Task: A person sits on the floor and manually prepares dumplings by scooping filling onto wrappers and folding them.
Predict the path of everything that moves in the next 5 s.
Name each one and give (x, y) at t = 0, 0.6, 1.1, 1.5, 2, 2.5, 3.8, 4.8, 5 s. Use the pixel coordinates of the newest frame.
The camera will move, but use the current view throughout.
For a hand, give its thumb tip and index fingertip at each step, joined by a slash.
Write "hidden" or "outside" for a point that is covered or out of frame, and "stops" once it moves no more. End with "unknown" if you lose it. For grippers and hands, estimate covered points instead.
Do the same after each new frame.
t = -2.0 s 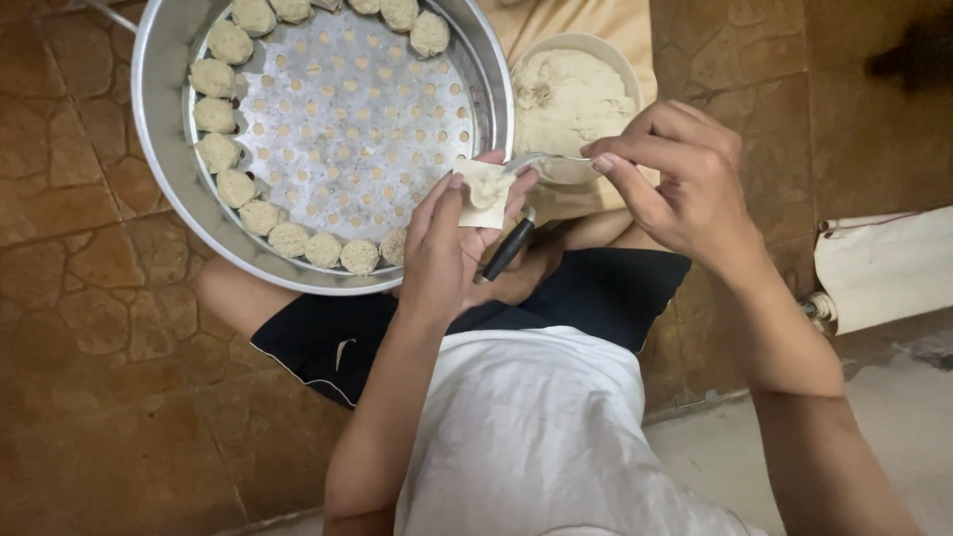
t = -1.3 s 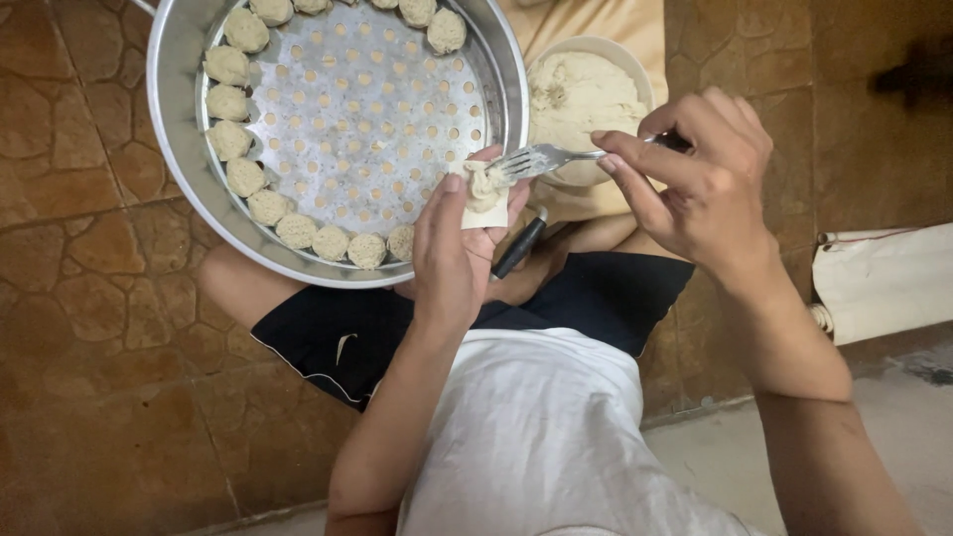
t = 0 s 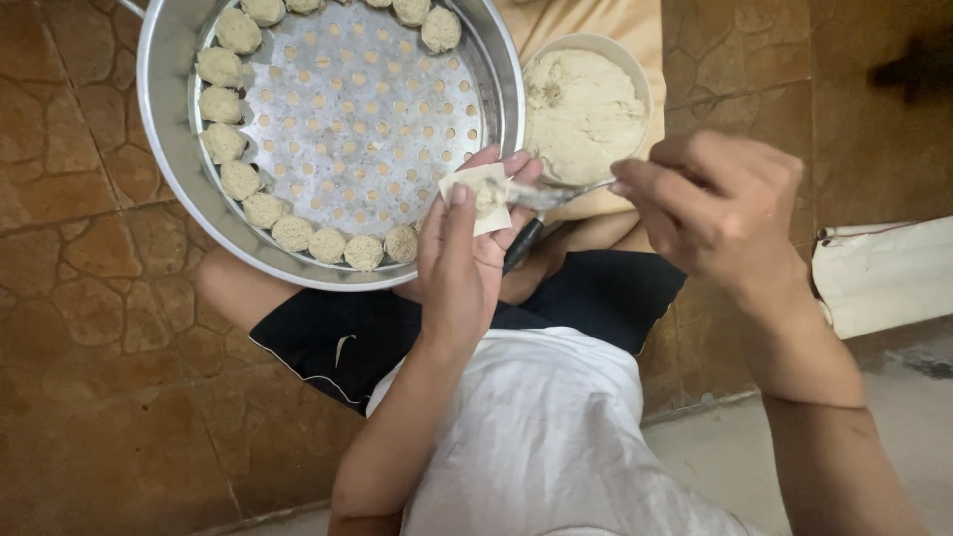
metal fork: (581, 189) (602, 196) (612, 186) (599, 188) (610, 204) (604, 213) (627, 216) (613, 222) (622, 235)
square dumpling wrapper with filling: (478, 198) (493, 213) (509, 210) (503, 207) (503, 217) (498, 215) (520, 220) (511, 215) (517, 221)
left hand: (465, 192)/(495, 151) (470, 186)/(512, 158) (503, 215)/(530, 163) (489, 197)/(525, 167) (480, 219)/(529, 163) (482, 206)/(522, 163) (503, 198)/(544, 194) (490, 199)/(524, 169) (500, 211)/(538, 177)
right hand: (624, 163)/(624, 165) (640, 164)/(634, 154) (657, 161)/(665, 166) (658, 177)/(645, 182) (647, 200)/(641, 182) (649, 200)/(639, 191) (670, 196)/(673, 198) (676, 255)/(638, 206) (673, 234)/(664, 204)

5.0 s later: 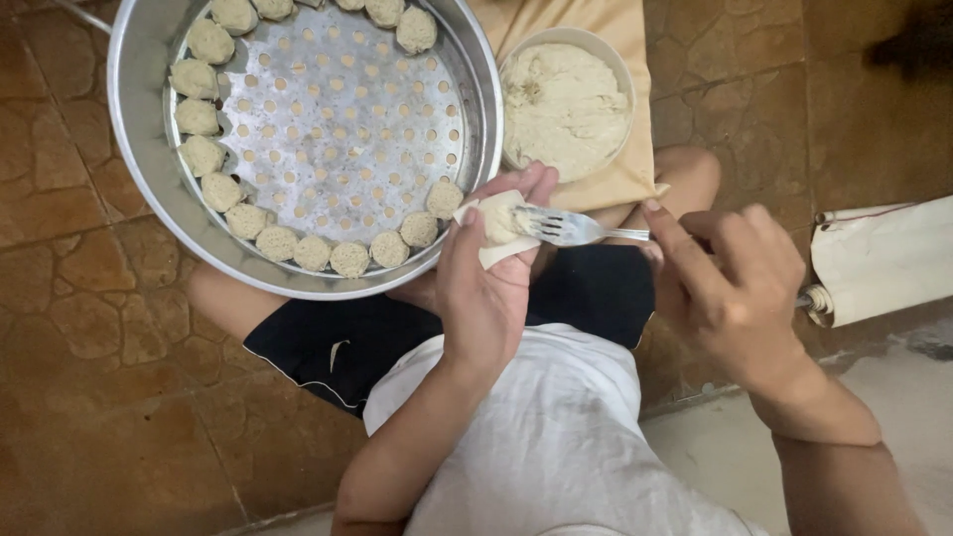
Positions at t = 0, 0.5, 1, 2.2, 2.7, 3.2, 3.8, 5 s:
metal fork: (608, 234) (595, 249) (621, 234) (620, 220) (624, 230) (609, 244) (632, 221) (648, 115)
square dumpling wrapper with filling: (499, 225) (501, 222) (515, 237) (515, 220) (515, 230) (513, 225) (517, 224) (451, 180)
left hand: (482, 216)/(519, 180) (491, 209)/(515, 180) (490, 204)/(542, 190) (494, 207)/(536, 177) (495, 211)/(538, 186) (509, 218)/(545, 187) (520, 216)/(547, 191) (434, 158)/(466, 140)
right hand: (659, 231)/(648, 202) (678, 242)/(640, 223) (686, 212)/(649, 199) (681, 231)/(654, 206) (665, 223)/(660, 200) (679, 215)/(669, 216) (684, 205)/(670, 194) (656, 110)/(689, 117)

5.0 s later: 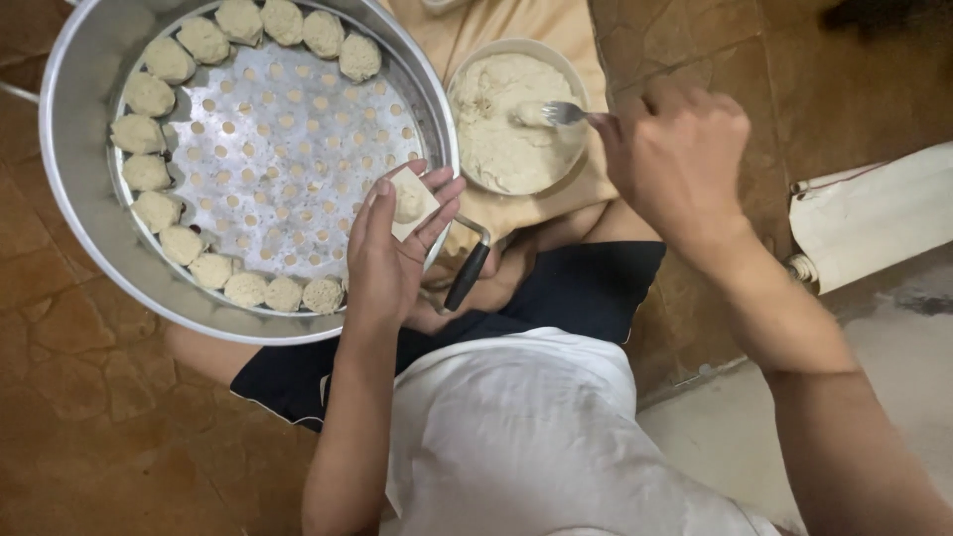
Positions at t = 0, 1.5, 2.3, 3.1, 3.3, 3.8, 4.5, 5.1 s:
metal fork: (593, 118) (559, 109) (596, 99) (530, 189) (514, 181) (522, 170) (515, 208) (550, 189)
square dumpling wrapper with filling: (408, 203) (405, 199) (400, 198) (428, 216) (429, 214) (420, 220) (420, 217) (445, 225)
left hand: (386, 184)/(419, 162) (385, 183)/(416, 161) (360, 182)/(410, 157) (395, 202)/(448, 166) (410, 206)/(441, 173) (385, 217)/(427, 169) (406, 210)/(426, 164) (430, 215)/(470, 188)
right hand: (600, 113)/(632, 116) (571, 104)/(586, 105) (621, 96)/(642, 108) (561, 143)/(556, 152) (540, 140)/(555, 143) (552, 139)/(551, 136) (586, 180)/(538, 183) (581, 160)/(573, 155)

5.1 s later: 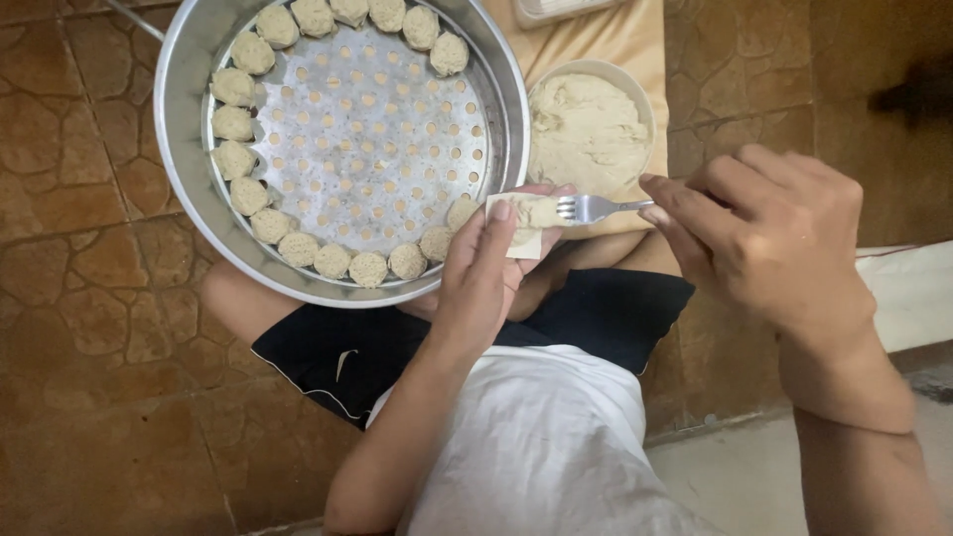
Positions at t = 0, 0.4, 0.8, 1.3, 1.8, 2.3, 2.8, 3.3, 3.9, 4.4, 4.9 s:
metal fork: (625, 205) (633, 200) (610, 214) (622, 224) (621, 234) (634, 218) (626, 214) (637, 223) (633, 230) (634, 245) (651, 230)
square dumpling wrapper with filling: (515, 223) (517, 223) (505, 216) (505, 223) (526, 224) (526, 219) (532, 221) (533, 233) (529, 235) (536, 234) (543, 236)
left hand: (505, 211)/(544, 192) (502, 214)/(544, 187) (495, 207)/(526, 167) (501, 203)/(541, 186) (514, 214)/(547, 183) (521, 220)/(544, 190) (523, 213)/(557, 195) (519, 233)/(566, 200) (514, 215)/(557, 206) (515, 218)/(563, 201) (541, 223)/(576, 193)
right hand: (661, 183)/(655, 176) (673, 174)/(686, 196) (680, 228)/(632, 196) (675, 215)/(648, 200) (707, 200)/(671, 208) (666, 205)/(653, 179) (671, 214)/(672, 214) (664, 220)/(659, 190) (670, 216)/(666, 208) (693, 204)/(686, 214) (700, 208)/(670, 204)

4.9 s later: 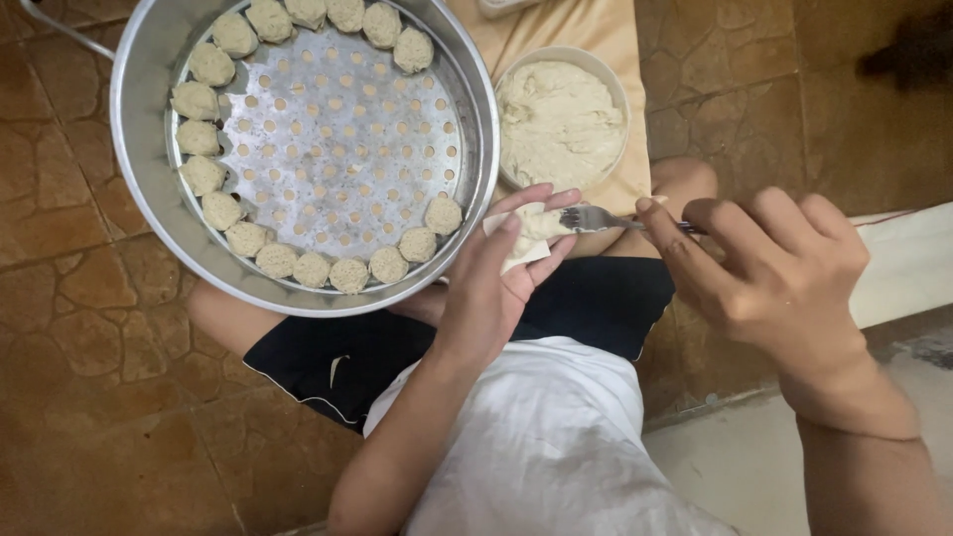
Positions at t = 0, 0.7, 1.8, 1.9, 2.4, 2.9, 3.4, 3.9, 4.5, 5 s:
metal fork: (628, 223) (616, 218) (614, 246) (614, 246) (636, 226) (627, 222) (616, 232) (621, 245) (630, 234) (630, 225)
left hand: (515, 223)/(550, 189) (510, 224)/(541, 191) (494, 213)/(531, 196) (495, 217)/(534, 198) (520, 231)/(543, 191) (510, 218)/(542, 196) (506, 220)/(529, 185) (499, 212)/(530, 206) (514, 220)/(539, 184) (508, 237)/(535, 190)
right hand: (677, 198)/(645, 196) (685, 234)/(645, 206) (666, 215)/(661, 221) (692, 214)/(658, 217) (700, 207)/(661, 200) (687, 209)/(687, 232) (684, 256)/(646, 226) (705, 236)/(662, 221) (688, 234)/(656, 217) (700, 224)/(680, 226)

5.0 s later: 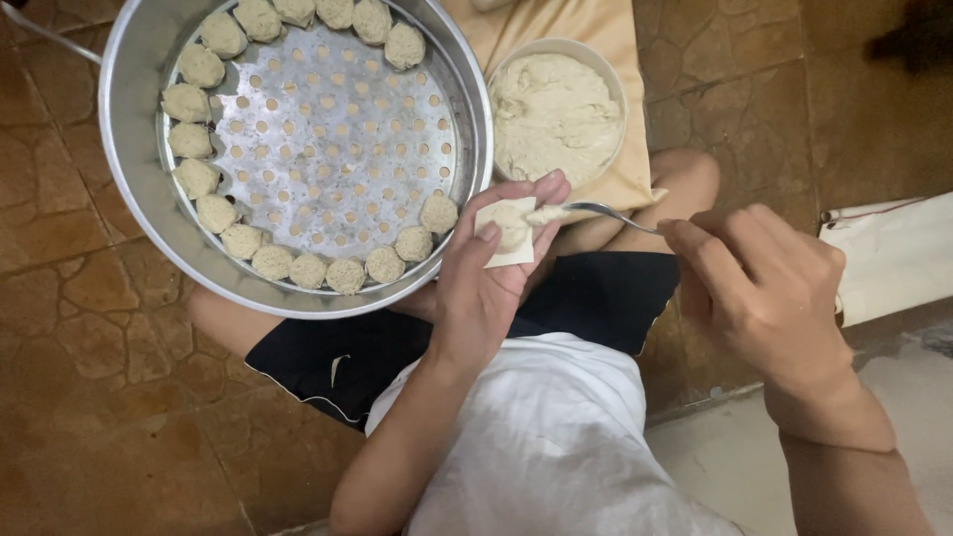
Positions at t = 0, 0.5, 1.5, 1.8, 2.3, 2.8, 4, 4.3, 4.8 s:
metal fork: (624, 220) (621, 219) (632, 238) (633, 223) (655, 218) (610, 157) (622, 120) (609, 115) (626, 122)
square dumpling wrapper with filling: (506, 231) (517, 228) (515, 238) (515, 236) (493, 227) (459, 224) (447, 225) (451, 223) (460, 226)
left hand: (499, 236)/(527, 187) (503, 215)/(517, 169) (502, 236)/(547, 191) (493, 212)/(543, 190) (446, 201)/(517, 180) (416, 203)/(478, 172) (402, 201)/(465, 172) (407, 199)/(469, 172) (407, 195)/(473, 167)
right hand: (694, 219)/(674, 220) (682, 238)/(654, 218) (693, 222)/(676, 223) (704, 216)/(676, 218) (691, 230)/(687, 216) (638, 164)/(638, 155) (646, 118)/(649, 119) (631, 121)/(628, 112) (560, 195)/(550, 148)

